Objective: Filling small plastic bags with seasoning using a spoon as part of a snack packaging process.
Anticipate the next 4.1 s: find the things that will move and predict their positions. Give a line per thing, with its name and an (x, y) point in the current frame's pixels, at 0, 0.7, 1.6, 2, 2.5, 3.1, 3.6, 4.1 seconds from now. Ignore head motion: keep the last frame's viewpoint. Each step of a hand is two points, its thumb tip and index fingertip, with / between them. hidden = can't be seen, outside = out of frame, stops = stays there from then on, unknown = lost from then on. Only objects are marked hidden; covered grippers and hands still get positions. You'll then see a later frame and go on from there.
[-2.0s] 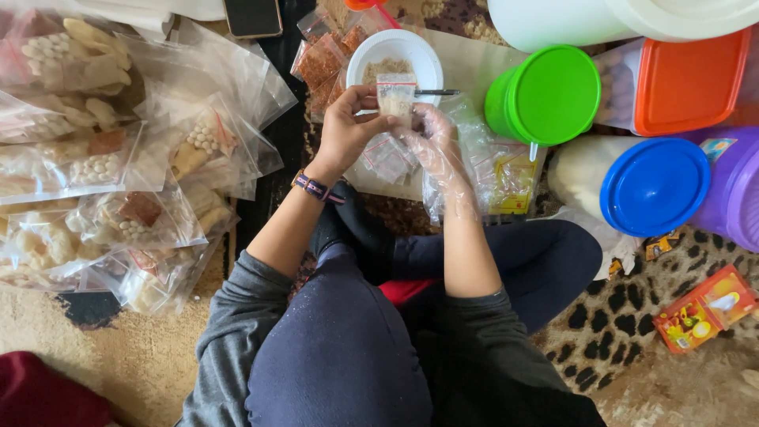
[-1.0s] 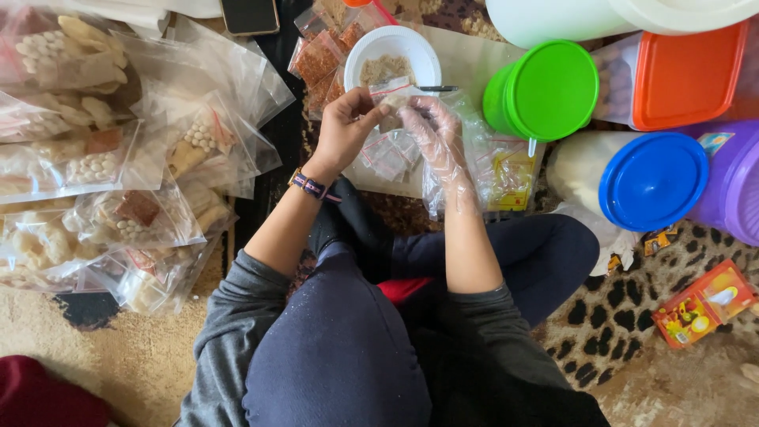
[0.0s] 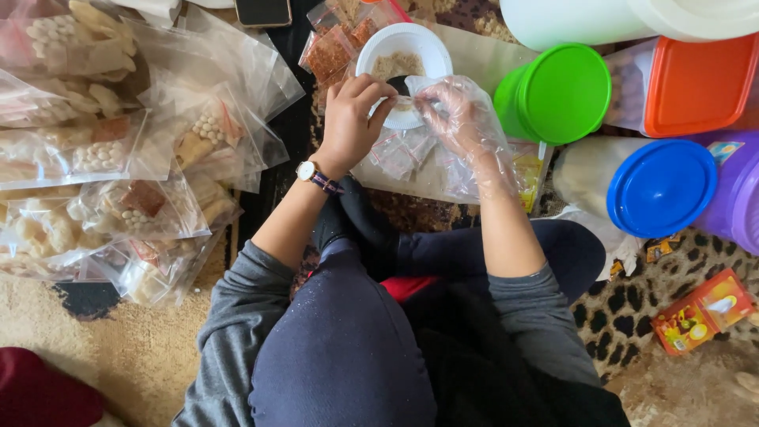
left hand: (391, 98)/(394, 96) (390, 96)/(390, 99) (392, 100)/(391, 103) (394, 105)/(393, 106) (388, 106)/(390, 105) (397, 107)/(396, 110) stops
right hand: (415, 100)/(422, 98) (419, 105)/(419, 103) (407, 109)/(409, 100) (406, 107)/(406, 106) (408, 116)/(407, 96) (423, 112)/(422, 110) (433, 113)/(434, 111) (425, 107)/(430, 104)

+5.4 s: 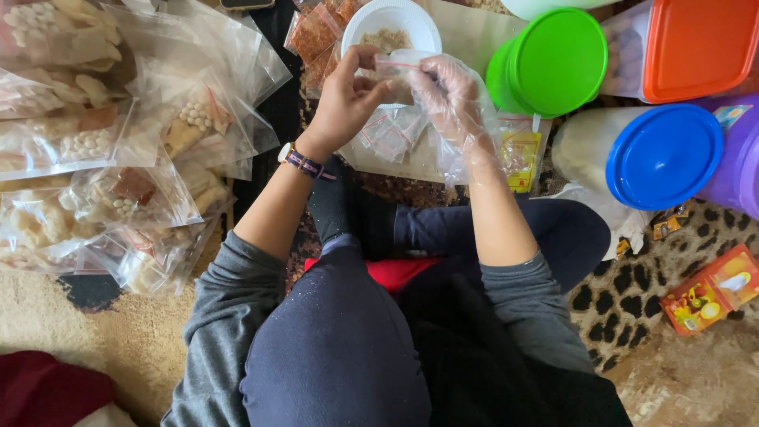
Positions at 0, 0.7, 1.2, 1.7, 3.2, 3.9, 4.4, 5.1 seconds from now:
left hand: (391, 83)/(381, 58) (392, 69)/(385, 71) (384, 73)/(385, 68) (377, 64)/(382, 61) (391, 68)/(395, 51) (386, 73)/(378, 47) (383, 72)/(380, 48) (383, 70)/(388, 47)
right hand: (414, 73)/(415, 81) (403, 82)/(402, 70) (408, 56)/(401, 54) (404, 66)/(394, 66) (406, 67)/(405, 57) (413, 67)/(418, 55) (406, 66)/(411, 63) (415, 61)/(424, 63)

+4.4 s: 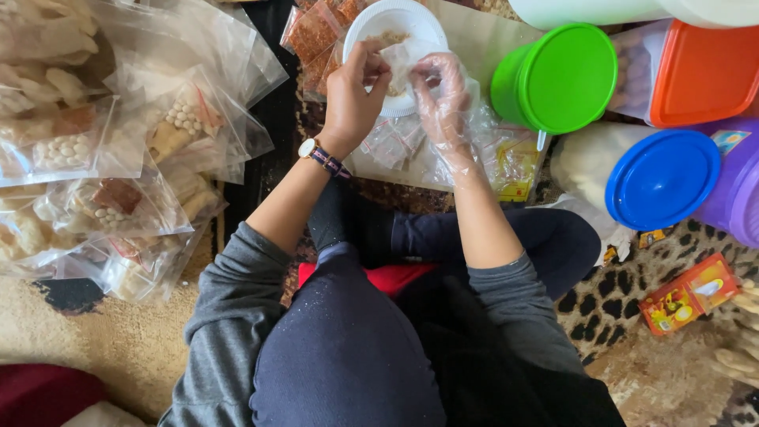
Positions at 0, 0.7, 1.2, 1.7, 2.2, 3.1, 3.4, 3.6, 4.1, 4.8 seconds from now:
small clear zip bag with seasoning: (398, 71) (406, 69) (407, 71) (407, 74) (407, 77) (415, 87) (416, 94) (418, 95) (425, 89) (459, 60)
left hand: (385, 75)/(384, 50) (386, 73)/(393, 50) (382, 69)/(384, 42) (378, 67)/(378, 45) (384, 67)/(388, 35) (397, 117)/(403, 60) (387, 93)/(389, 90) (374, 92)/(386, 98) (393, 93)/(386, 95) (382, 97)/(376, 94)
right hand: (412, 71)/(417, 69) (421, 67)/(431, 69) (427, 69)/(441, 76) (427, 70)/(440, 78) (429, 71)/(438, 80) (438, 82)/(441, 89) (437, 89)/(438, 94) (439, 90)/(441, 96) (449, 89)/(449, 92) (453, 92)/(467, 88)

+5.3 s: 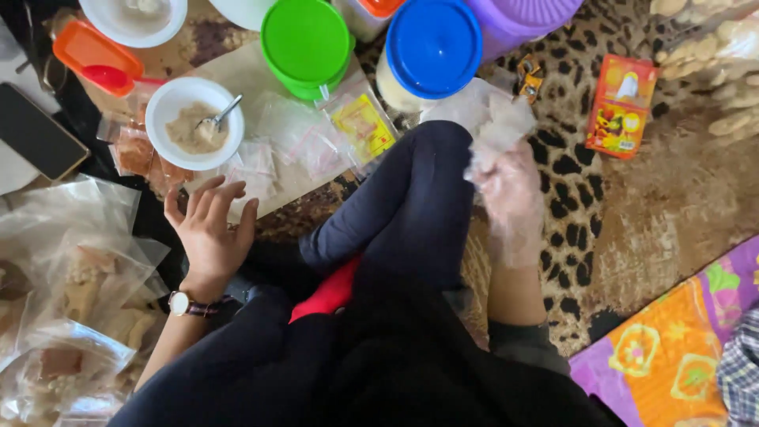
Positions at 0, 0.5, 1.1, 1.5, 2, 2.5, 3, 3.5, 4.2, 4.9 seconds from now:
small clear zip bag with seasoning: (504, 128) (523, 131) hidden hidden hidden hidden hidden hidden hidden hidden
small empty clear zip bag: hidden hidden hidden hidden hidden hidden hidden (274, 150) (250, 120) (245, 121)
left hand: (257, 197)/(243, 184) (202, 222)/(191, 212) (267, 196)/(261, 175) (282, 185)/(264, 178) (290, 172)/(272, 162) (299, 170)/(284, 157) (303, 169)/(286, 154) (269, 162)/(265, 149) (251, 145)/(205, 122) (246, 120)/(242, 116)
right hand: (479, 151)/(492, 139) (515, 150)/(519, 146) (373, 155)/(382, 139) (321, 170)/(324, 162) (316, 168)/(324, 159) (320, 171)/(326, 163) (318, 171)/(325, 162) (286, 152)/(299, 130) (259, 120)/(264, 105) (245, 125)/(246, 110)

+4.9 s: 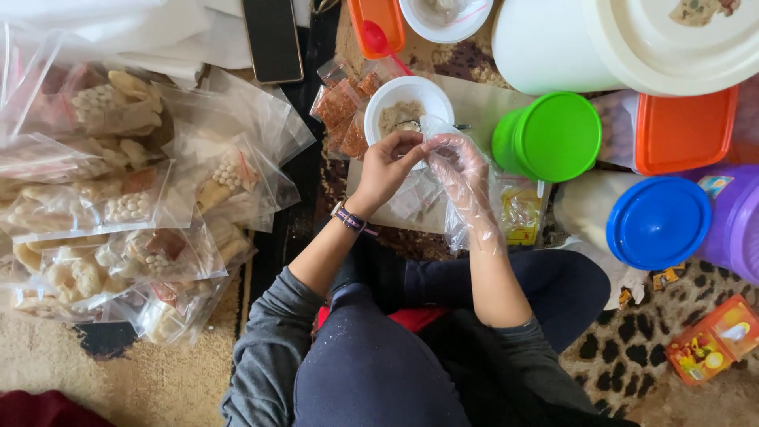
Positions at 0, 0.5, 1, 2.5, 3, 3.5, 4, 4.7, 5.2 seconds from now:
small empty clear zip bag: (427, 147) (426, 149) (429, 152) (451, 177) (446, 192) (428, 195) hidden hidden hidden
small empty clear zip bag: hidden hidden hidden hidden hidden (396, 190) (391, 189) (416, 211) (418, 214)
left hand: (430, 147)/(423, 137) (432, 143)/(427, 141) (428, 151)/(422, 150) (405, 203)/(398, 183) (394, 203)/(387, 179) (389, 194)/(382, 179) (380, 184)/(378, 164) (408, 204)/(409, 190) (408, 206)/(407, 195)
right hand: (427, 153)/(437, 139) (423, 155)/(437, 137) (434, 146)/(441, 137) (469, 177)/(469, 167) (459, 201)/(463, 192) (442, 205)/(443, 191) (456, 209)/(459, 191) (420, 207)/(423, 190) (422, 205)/(423, 200)

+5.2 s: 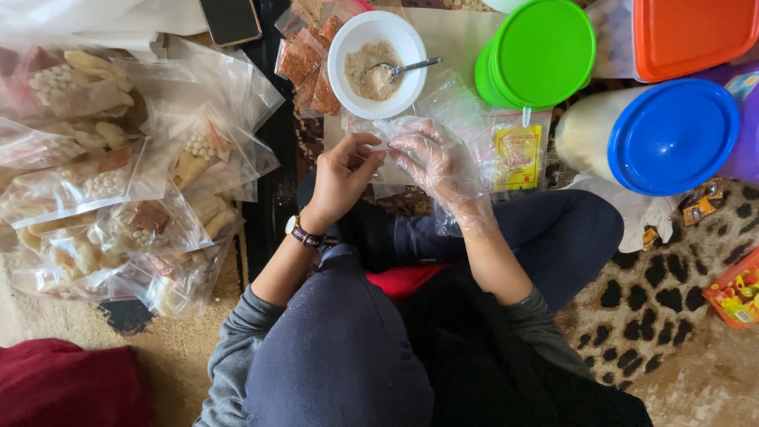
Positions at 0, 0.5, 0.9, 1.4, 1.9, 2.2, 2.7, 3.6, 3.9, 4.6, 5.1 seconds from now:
small empty clear zip bag: (389, 161) (389, 159) (390, 156) (383, 156) (394, 167) (392, 171) (389, 161) (402, 163) (403, 162) (402, 178) (398, 178)
left hand: (381, 156)/(378, 143) (387, 154)/(379, 149) (387, 154)/(381, 144) (380, 155)/(378, 149) (394, 174)/(395, 156) (397, 178)/(400, 158) (385, 168)/(389, 156) (400, 180)/(400, 149) (402, 177)/(403, 151) (403, 185)/(408, 167) (402, 183)/(407, 170)
right hand: (389, 151)/(388, 143) (386, 149)/(389, 147) (386, 152)/(394, 149) (387, 163)/(394, 158) (393, 176)/(401, 174) (394, 183)/(401, 178) (394, 174)/(397, 169) (404, 171)/(407, 163) (404, 173)/(404, 165) (394, 187)/(401, 184) (401, 188)/(406, 189)

